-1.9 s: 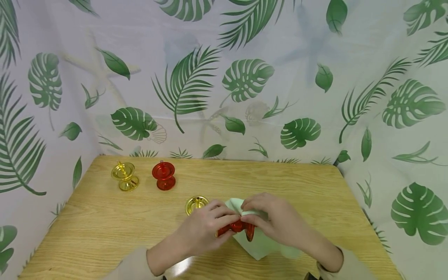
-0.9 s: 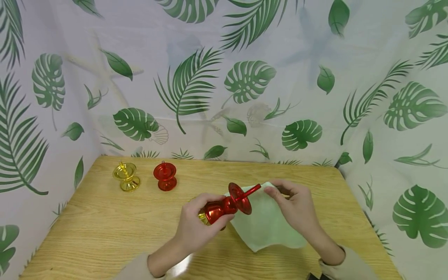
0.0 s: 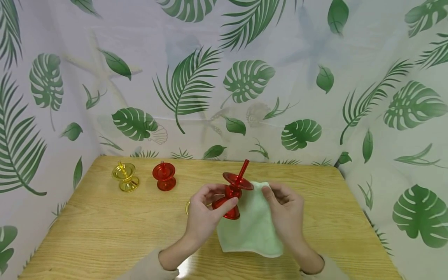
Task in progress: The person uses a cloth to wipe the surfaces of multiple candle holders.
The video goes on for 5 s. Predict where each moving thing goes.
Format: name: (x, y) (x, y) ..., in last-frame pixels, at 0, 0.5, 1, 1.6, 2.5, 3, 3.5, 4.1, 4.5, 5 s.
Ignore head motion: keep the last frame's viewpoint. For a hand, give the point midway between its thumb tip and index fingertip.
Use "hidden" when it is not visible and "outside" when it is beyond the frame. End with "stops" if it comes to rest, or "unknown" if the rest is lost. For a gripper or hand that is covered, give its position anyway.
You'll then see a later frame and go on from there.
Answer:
red candle holder: (233, 194) (234, 196) (234, 199) (233, 196) (238, 199) (239, 203) (234, 197) (234, 197) (236, 198) (236, 201)
light green cloth: (252, 223) (252, 225) (252, 228) (257, 230) (255, 230) (255, 232) (259, 229) (255, 227) stops
right hand: (266, 183) (261, 185) (254, 193) (268, 194) (263, 193) (261, 194) (267, 198) (262, 195) (261, 190) (260, 191)

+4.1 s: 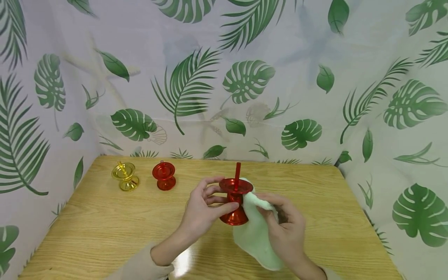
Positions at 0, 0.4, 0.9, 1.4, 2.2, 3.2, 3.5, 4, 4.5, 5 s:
red candle holder: (235, 198) (237, 192) (237, 195) (237, 206) (237, 209) (192, 169) (190, 170) (195, 178) (197, 179) (199, 177)
light green cloth: (257, 229) (256, 228) (257, 228) (259, 228) (261, 233) (267, 220) (269, 219) (272, 221) stops
left hand: (238, 186) (241, 185) (242, 189) (243, 191) (242, 192) (202, 164) (200, 166) (205, 172) stops
right hand: (263, 197) (262, 192) (261, 193) (267, 203) (266, 203) (270, 188) (273, 187) (276, 188) stops

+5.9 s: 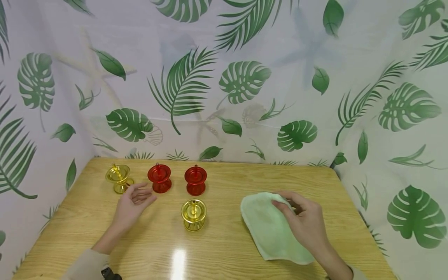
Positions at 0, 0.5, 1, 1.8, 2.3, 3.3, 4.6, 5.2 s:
red candle holder: (160, 178) (160, 177) (160, 177) (165, 178) (185, 181) (219, 208) (224, 219) (225, 219)
light green cloth: (272, 227) (271, 227) (271, 228) (270, 225) (264, 221) (256, 233) (249, 246) (245, 237)
left hand: (166, 185) (169, 174) (171, 171) (177, 172) (196, 176) (230, 199) (236, 207) (236, 206)
right hand: (276, 194) (275, 193) (274, 194) (275, 193) (273, 187) (252, 195) (238, 208) (238, 208)

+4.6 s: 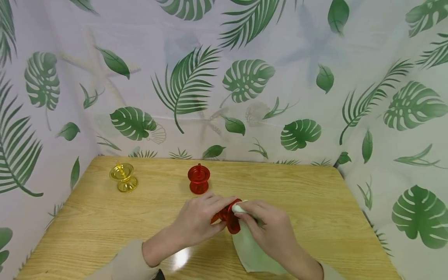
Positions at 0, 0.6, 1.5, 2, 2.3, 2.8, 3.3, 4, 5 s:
light green cloth: (252, 244) (249, 235) (248, 228) (255, 239) (254, 242) (252, 245) (251, 247) (247, 228) (255, 240)
right hand: (241, 206) (241, 206) (246, 213) (251, 212) (243, 212) (245, 208) (247, 203) (247, 214) (260, 202)

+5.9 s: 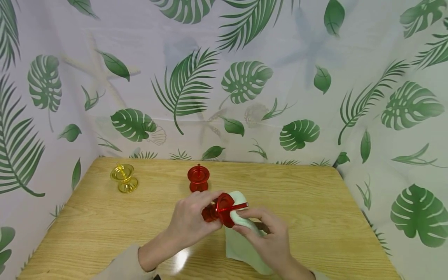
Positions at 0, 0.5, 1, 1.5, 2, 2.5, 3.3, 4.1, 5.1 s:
light green cloth: (243, 237) (244, 244) (242, 252) (242, 220) (248, 242) (252, 241) (242, 254) (253, 242) (253, 235)
right hand: (242, 214) (238, 217) (236, 217) (243, 222) (249, 220) (257, 217) (239, 217) (259, 210) (259, 206)

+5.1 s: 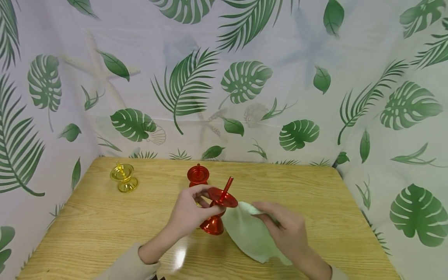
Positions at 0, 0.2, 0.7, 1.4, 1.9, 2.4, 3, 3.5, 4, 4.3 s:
red candle holder: (218, 207) (217, 206) (226, 212) (229, 208) (228, 209) (227, 207) (228, 207) (227, 206) (224, 205) (222, 201)
light green cloth: (252, 233) (252, 231) (252, 235) (252, 235) (252, 240) (248, 236) (250, 235) (249, 237) (244, 241) (244, 237)
right hand: (259, 205) (258, 204) (252, 202) (254, 200) (241, 198) (247, 199) (253, 202) (250, 200) (241, 198) (247, 200)

